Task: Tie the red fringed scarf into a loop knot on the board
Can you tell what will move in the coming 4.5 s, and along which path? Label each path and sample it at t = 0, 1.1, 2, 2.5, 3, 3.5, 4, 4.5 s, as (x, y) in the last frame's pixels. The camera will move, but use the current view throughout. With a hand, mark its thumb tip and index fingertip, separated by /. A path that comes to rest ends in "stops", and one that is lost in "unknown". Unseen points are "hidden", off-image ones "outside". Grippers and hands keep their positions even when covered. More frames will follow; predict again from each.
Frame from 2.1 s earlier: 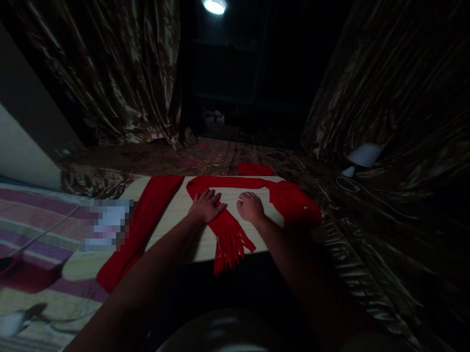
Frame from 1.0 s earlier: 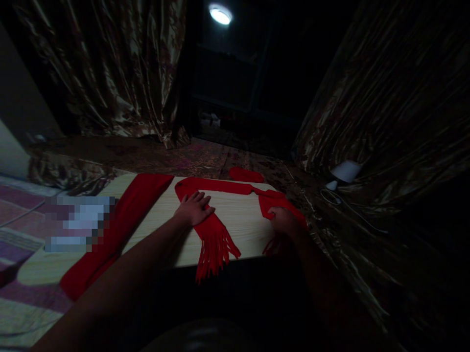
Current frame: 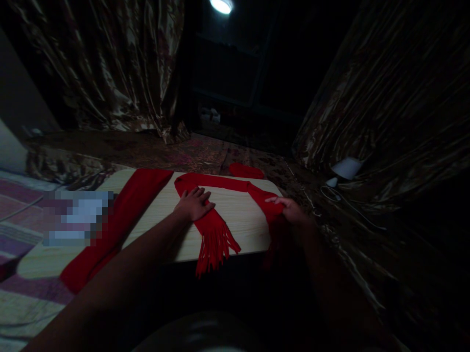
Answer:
left hand: (214, 204)/(210, 193) (214, 204)/(210, 193) (214, 204)/(210, 193) (214, 204)/(210, 194) (214, 204)/(209, 194) (204, 209)/(210, 208) (205, 252)/(223, 228) (224, 225)/(227, 219)
right hand: (275, 212)/(269, 211) (274, 186)/(272, 186) (242, 208)/(237, 201) (252, 200)/(251, 194) (254, 206)/(253, 204) (254, 206)/(254, 204) (258, 204)/(258, 199) (256, 231)/(253, 225)

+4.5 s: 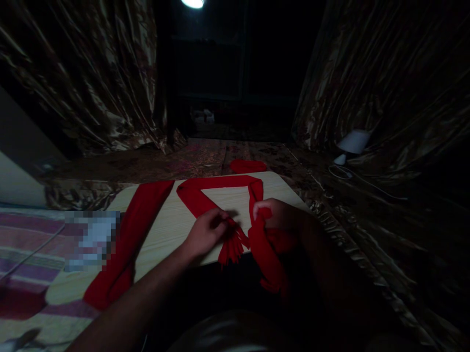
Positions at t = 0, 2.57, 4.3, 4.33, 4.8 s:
red fringed scarf: (239, 181) (213, 200) (226, 210) stops
left hand: (228, 225)/(231, 219) (223, 254)/(219, 237) (193, 188)/(189, 185) (193, 189)/(188, 186) (193, 192)/(190, 191)
right hand: (261, 225)/(257, 220) (223, 199)/(227, 199) (255, 175)/(254, 170) (255, 176)/(253, 170) (259, 182)/(252, 178)

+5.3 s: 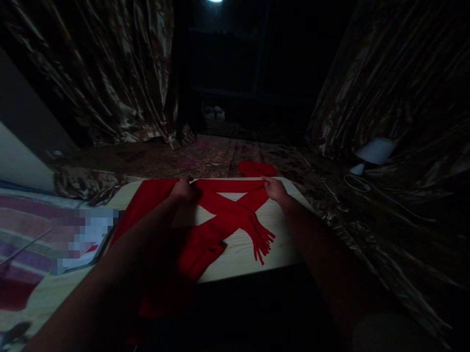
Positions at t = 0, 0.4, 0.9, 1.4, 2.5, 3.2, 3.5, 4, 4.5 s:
left hand: (199, 191)/(192, 180) (200, 186)/(201, 180) (200, 187)/(197, 187) (214, 193)/(208, 182) (227, 226)/(227, 198) (224, 219)/(224, 205) (223, 198)/(220, 189) (224, 199)/(219, 187) unknown
right hand: (266, 184)/(261, 177) (266, 186)/(260, 179) (263, 184)/(259, 181) (251, 187)/(256, 181) (231, 211)/(228, 205) (231, 217)/(234, 201) (236, 204)/(238, 198) (240, 208)/(241, 196) (246, 197)/(255, 186)

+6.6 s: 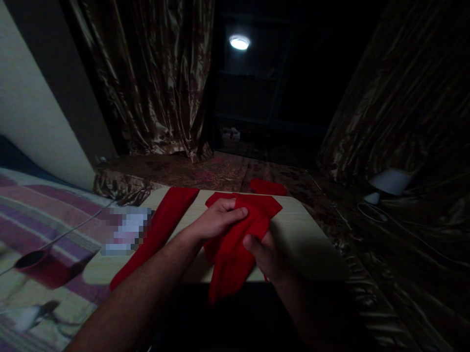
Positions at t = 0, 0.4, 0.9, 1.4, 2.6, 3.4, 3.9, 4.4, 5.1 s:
red fringed scarf: (239, 233) (255, 222) (256, 225) (257, 226) (250, 226) (258, 219) stops
left hand: (250, 210)/(248, 220) (238, 214)/(240, 217) (236, 227)/(235, 226) (234, 224)/(233, 226) (236, 224)/(236, 221) (242, 225)/(248, 213) (251, 236)/(251, 226) (248, 222)/(252, 226) (244, 211)/(248, 216)
right hand: (242, 235)/(240, 212) (302, 174)/(289, 175) (303, 176)/(298, 186) (306, 215)/(306, 217) (260, 218)/(259, 215) (246, 243)/(257, 236) (249, 230)/(249, 227) (265, 232)/(266, 225) (264, 239)/(263, 239)

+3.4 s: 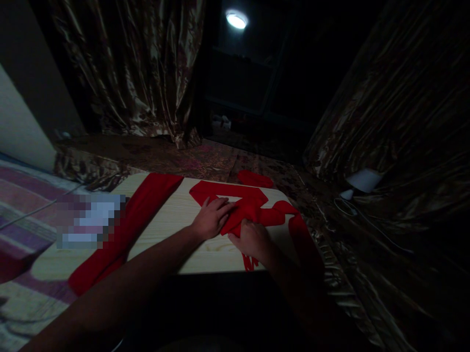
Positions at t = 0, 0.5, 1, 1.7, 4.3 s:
red fringed scarf: (244, 210) (247, 206) (245, 207) (243, 207) (231, 200)
left hand: (227, 216)/(234, 205) (235, 227)/(236, 217) (234, 213)/(238, 217) (230, 202)/(234, 207) (230, 210)/(225, 204)
right hand: (230, 234)/(242, 228) (235, 221)/(234, 218) (250, 223)/(252, 216) (248, 230)/(247, 231) (233, 202)/(227, 198)

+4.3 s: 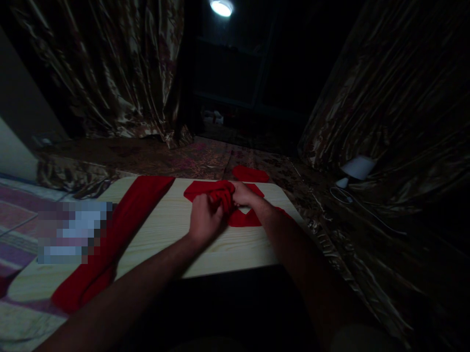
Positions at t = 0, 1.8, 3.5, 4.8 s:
red fringed scarf: (225, 198) (218, 203) (211, 207) (208, 205)
left hand: (224, 208)/(218, 202) (195, 219)/(191, 216) (183, 200)/(182, 195) (186, 196)/(191, 190)
right hand: (227, 199)/(221, 196) (235, 204)/(236, 195) (243, 215)/(233, 219) (209, 184)/(205, 183)

